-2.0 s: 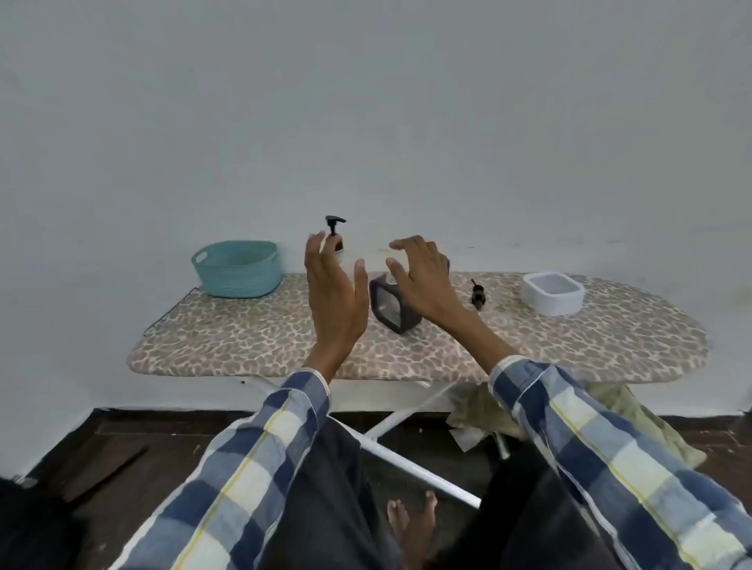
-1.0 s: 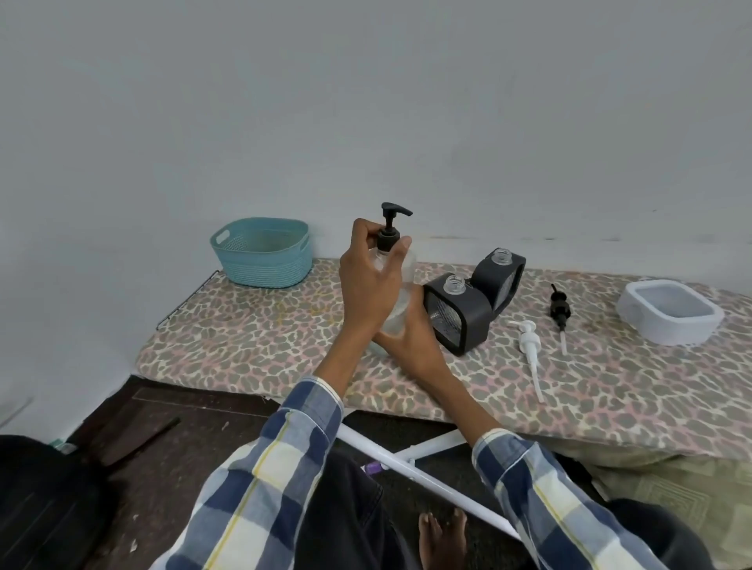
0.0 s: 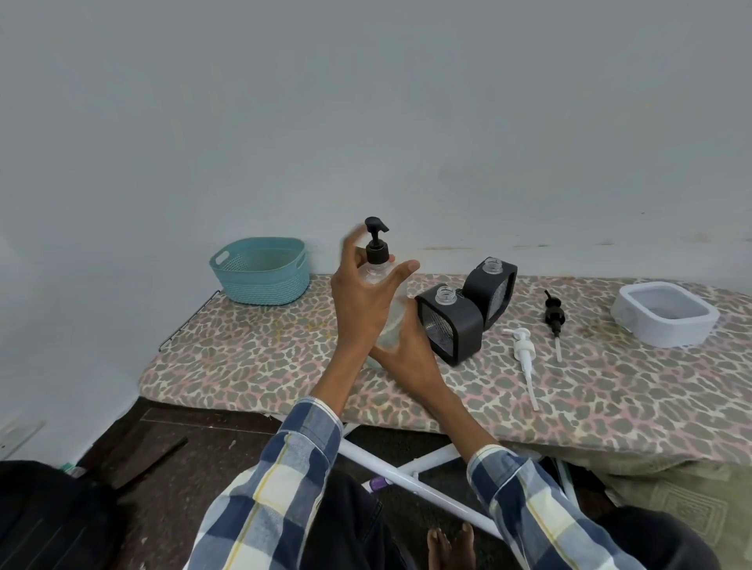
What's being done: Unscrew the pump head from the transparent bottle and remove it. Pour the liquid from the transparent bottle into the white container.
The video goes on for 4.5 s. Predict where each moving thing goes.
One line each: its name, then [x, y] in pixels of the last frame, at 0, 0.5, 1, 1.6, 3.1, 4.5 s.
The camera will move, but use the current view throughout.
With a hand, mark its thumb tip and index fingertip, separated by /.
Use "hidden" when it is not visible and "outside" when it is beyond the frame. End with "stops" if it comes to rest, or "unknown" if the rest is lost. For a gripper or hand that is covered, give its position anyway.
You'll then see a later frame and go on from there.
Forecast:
transparent bottle: [390, 315] [384, 319] [385, 319] [413, 320] [360, 320] [312, 320]
black pump head with long tube: [377, 244] [368, 241] [379, 231] [530, 149] [533, 203] [380, 304]
left hand: [414, 260]/[375, 237] [402, 269]/[376, 254] [413, 277]/[380, 256] [459, 304]/[435, 267] [386, 292]/[356, 261] [334, 285]/[308, 264]
right hand: [353, 338]/[398, 292] [399, 332]/[401, 295] [364, 250]/[383, 246] [509, 155]/[517, 162] [535, 186]/[515, 219] [386, 271]/[401, 287]

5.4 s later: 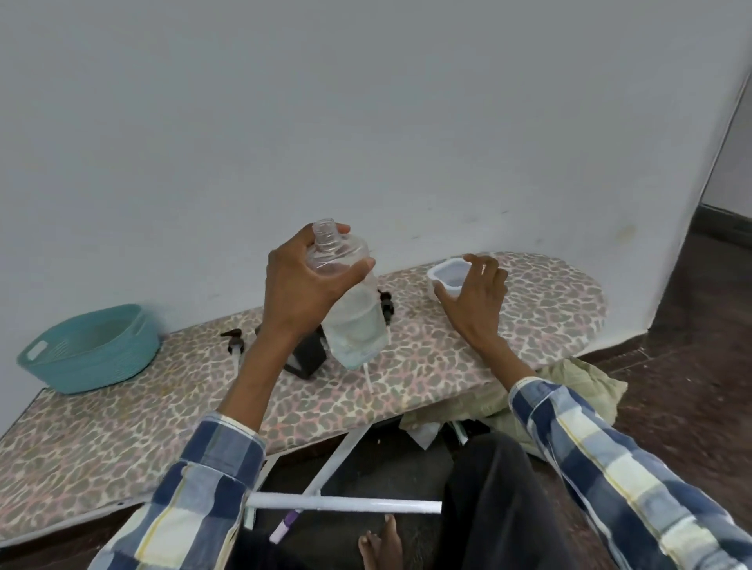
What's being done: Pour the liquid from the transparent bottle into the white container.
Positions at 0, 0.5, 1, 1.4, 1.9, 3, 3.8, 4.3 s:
transparent bottle: [348, 299] [401, 316] [401, 316] [398, 319] [398, 319] [442, 288] [470, 290] [469, 294]
white square container: [450, 277] [452, 280] [442, 279] [422, 258] [372, 244] [382, 319] [401, 321] [402, 319]
left hand: [368, 258]/[347, 233] [429, 283]/[406, 259] [388, 254]/[400, 260] [370, 251]/[363, 233] [377, 252]/[350, 238] [385, 318]/[357, 297] [399, 321]/[393, 288] [398, 319]/[394, 281]
right hand: [438, 285]/[469, 265] [443, 302]/[468, 278] [452, 307]/[456, 284] [440, 269]/[436, 268] [424, 249]/[409, 257] [434, 325]/[446, 279] [473, 332]/[475, 271] [477, 337]/[475, 275]

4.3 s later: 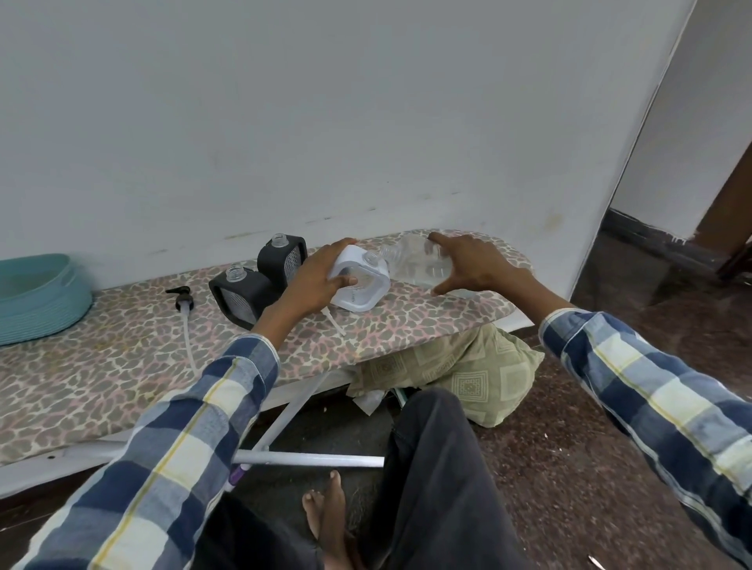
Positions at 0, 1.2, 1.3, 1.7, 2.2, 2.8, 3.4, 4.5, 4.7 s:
transparent bottle: [421, 261] [417, 255] [417, 255] [416, 252] [416, 249] [414, 247] [412, 244] stops
right hand: [426, 297]/[428, 242] [433, 286]/[430, 240] [434, 284]/[430, 239] [435, 279]/[429, 235] [436, 275]/[428, 230] [436, 270]/[425, 225] [436, 266]/[423, 222] stops

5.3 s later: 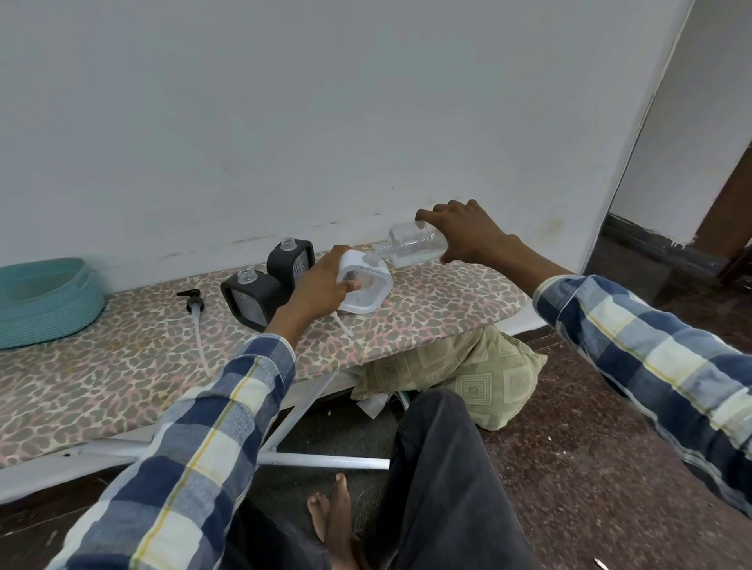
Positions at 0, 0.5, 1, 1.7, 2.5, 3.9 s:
left hand: [357, 283]/[351, 254] [357, 283]/[351, 255] [356, 283]/[351, 254] [357, 283]/[351, 253] [357, 283]/[350, 253] [351, 283]/[335, 261]
right hand: [441, 263]/[424, 224] [442, 262]/[424, 223] [442, 261]/[423, 222] [443, 261]/[424, 221] [442, 260]/[422, 220] [393, 269]/[424, 249]

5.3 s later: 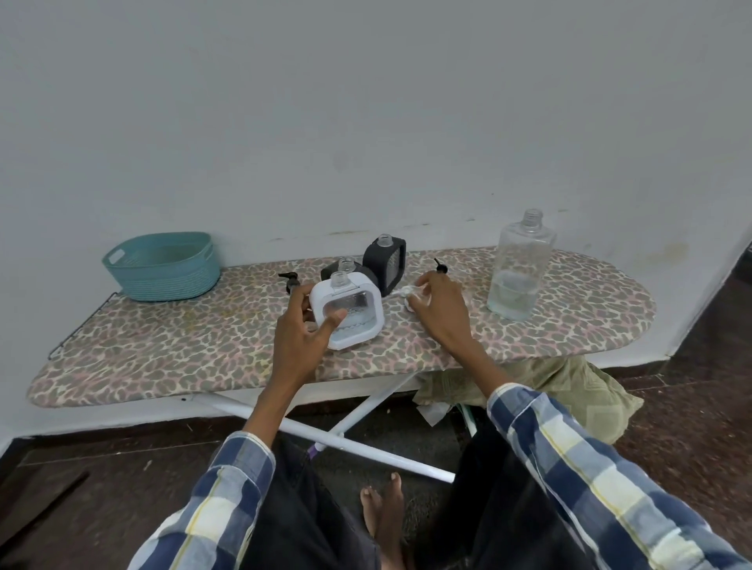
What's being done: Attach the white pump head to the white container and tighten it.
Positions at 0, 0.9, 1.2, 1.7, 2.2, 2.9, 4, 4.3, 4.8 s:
white pump head: [412, 294] [359, 224] [364, 222] [338, 277] [340, 281] stops
right hand: [410, 295]/[418, 286] [363, 235]/[380, 227] [366, 233]/[387, 224] [344, 284]/[346, 255] [350, 291]/[344, 272] [341, 296]/[349, 282] [346, 294]/[348, 280] [335, 297]/[348, 283] [344, 291]/[350, 281]

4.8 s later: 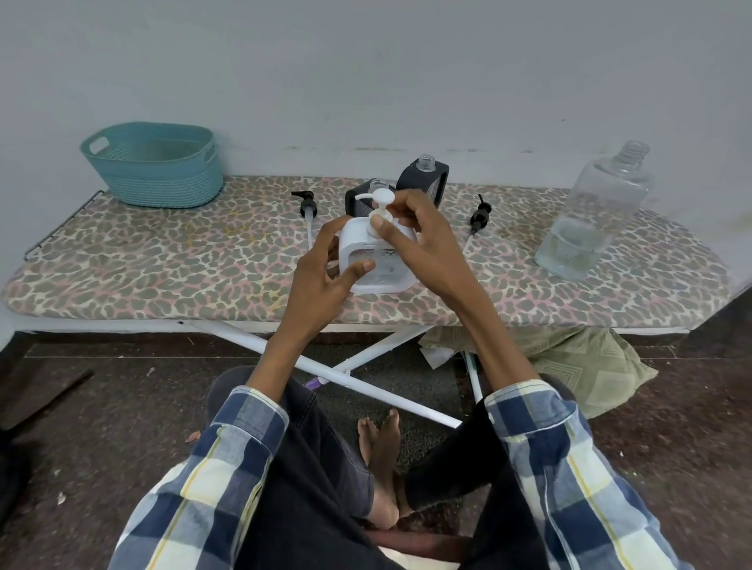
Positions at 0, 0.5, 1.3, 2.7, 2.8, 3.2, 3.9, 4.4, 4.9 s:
white square container: [376, 256] [377, 256] [377, 256] [357, 234] [343, 223] [236, 212] [183, 226] [109, 122] [112, 108]
white pump head: [381, 213] [381, 212] [381, 212] [353, 194] [338, 187] [238, 163] [173, 182] [77, 68] [91, 59]
left hand: [371, 258]/[353, 218] [370, 256]/[354, 217] [367, 258]/[354, 216] [389, 270]/[354, 203] [367, 250]/[345, 197] [258, 224]/[231, 187] [190, 241]/[159, 223] [124, 136]/[70, 128] [124, 119]/[75, 108]
right hand: [377, 221]/[385, 210] [375, 224]/[383, 219] [373, 226]/[374, 211] [326, 219]/[372, 196] [307, 219]/[355, 191] [231, 207]/[258, 177] [218, 213]/[223, 210] [227, 212]/[229, 197] [169, 156]/[198, 161]

